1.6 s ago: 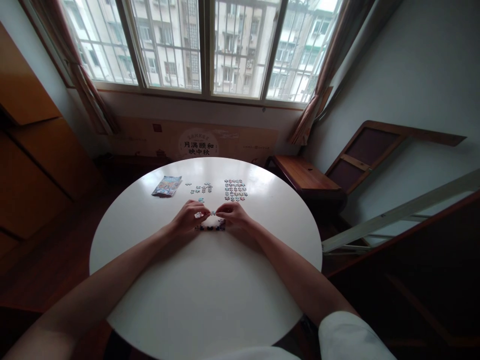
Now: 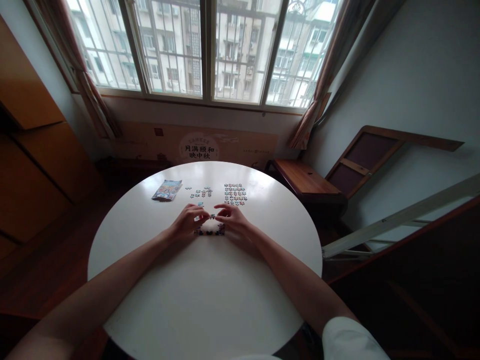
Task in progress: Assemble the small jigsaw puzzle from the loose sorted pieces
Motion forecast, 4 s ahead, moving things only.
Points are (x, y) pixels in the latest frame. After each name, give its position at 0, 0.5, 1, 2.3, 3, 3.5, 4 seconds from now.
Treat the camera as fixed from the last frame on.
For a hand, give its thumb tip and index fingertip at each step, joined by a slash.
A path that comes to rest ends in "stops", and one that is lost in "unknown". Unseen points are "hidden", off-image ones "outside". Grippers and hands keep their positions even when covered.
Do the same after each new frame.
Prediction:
small dark jigsaw piece: (213, 217) (213, 215) (213, 215) (224, 213) (226, 212) (226, 213) (222, 217)
left hand: (209, 218)/(209, 219) (210, 217)/(209, 219) (210, 217)/(210, 219) (202, 207)/(201, 210) (201, 209)/(193, 217) (201, 210)/(195, 218) (205, 214)/(207, 213)
right hand: (214, 219)/(213, 210) (214, 218)/(212, 212) (215, 218)/(212, 214) (223, 212)/(220, 210) (226, 211)/(221, 209) (226, 212)/(222, 211) (223, 217)/(222, 215)

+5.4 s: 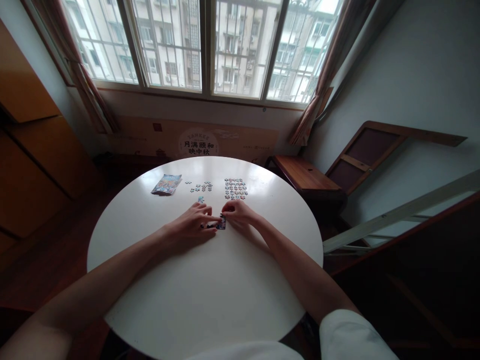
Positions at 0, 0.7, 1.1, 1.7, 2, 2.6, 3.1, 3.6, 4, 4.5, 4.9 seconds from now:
left hand: (216, 231)/(222, 223) (215, 224)/(222, 218) (214, 218)/(218, 214) (203, 207)/(206, 205) stops

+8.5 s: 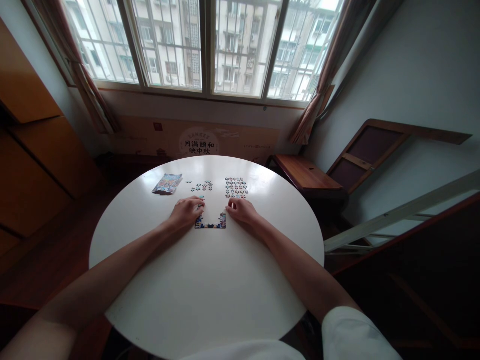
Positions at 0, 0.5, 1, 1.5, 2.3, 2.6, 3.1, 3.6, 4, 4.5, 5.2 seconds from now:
small jigsaw piece: (205, 189) (205, 189) (205, 189) (205, 189) (205, 189) (205, 189) (205, 189) (205, 189) (205, 189) (209, 195) (223, 205)
left hand: (202, 208)/(206, 206) (201, 207)/(206, 205) (203, 208)/(207, 206) (203, 208)/(207, 206) (203, 208)/(207, 206) (203, 208)/(206, 207) (203, 208)/(207, 206) (203, 207)/(207, 207) (204, 206)/(206, 206) (203, 207)/(206, 206) (202, 207)/(207, 194)
right hand: (227, 208)/(229, 209) (228, 211)/(225, 212) (227, 213)/(224, 214) (227, 211)/(225, 212) (226, 211)/(224, 211) (226, 211)/(224, 211) (226, 211)/(224, 211) (223, 202)/(219, 203) (212, 189)/(204, 187) (212, 198)/(208, 198) (228, 206)/(223, 201)

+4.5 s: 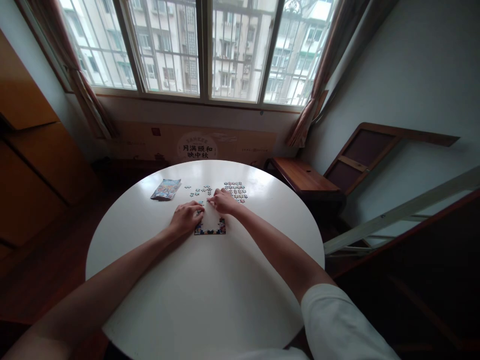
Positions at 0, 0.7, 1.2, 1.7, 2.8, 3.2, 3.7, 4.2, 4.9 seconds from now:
small jigsaw piece: (209, 201) (223, 210) (222, 211) (223, 211) (221, 212) (218, 212) (220, 214) stops
left hand: (203, 213)/(205, 211) (201, 213)/(206, 200) (201, 212)/(205, 202) (198, 210)/(205, 204) (201, 212)/(205, 209) (209, 217)/(212, 213) (212, 223)/(217, 216) (214, 227)/(220, 218) (214, 227)/(220, 218)
right hand: (211, 203)/(207, 203) (227, 211)/(222, 206) (223, 213)/(222, 211) (225, 213)/(223, 212) (225, 211)/(225, 212) (221, 211)/(219, 208) (224, 215)/(222, 214) stops

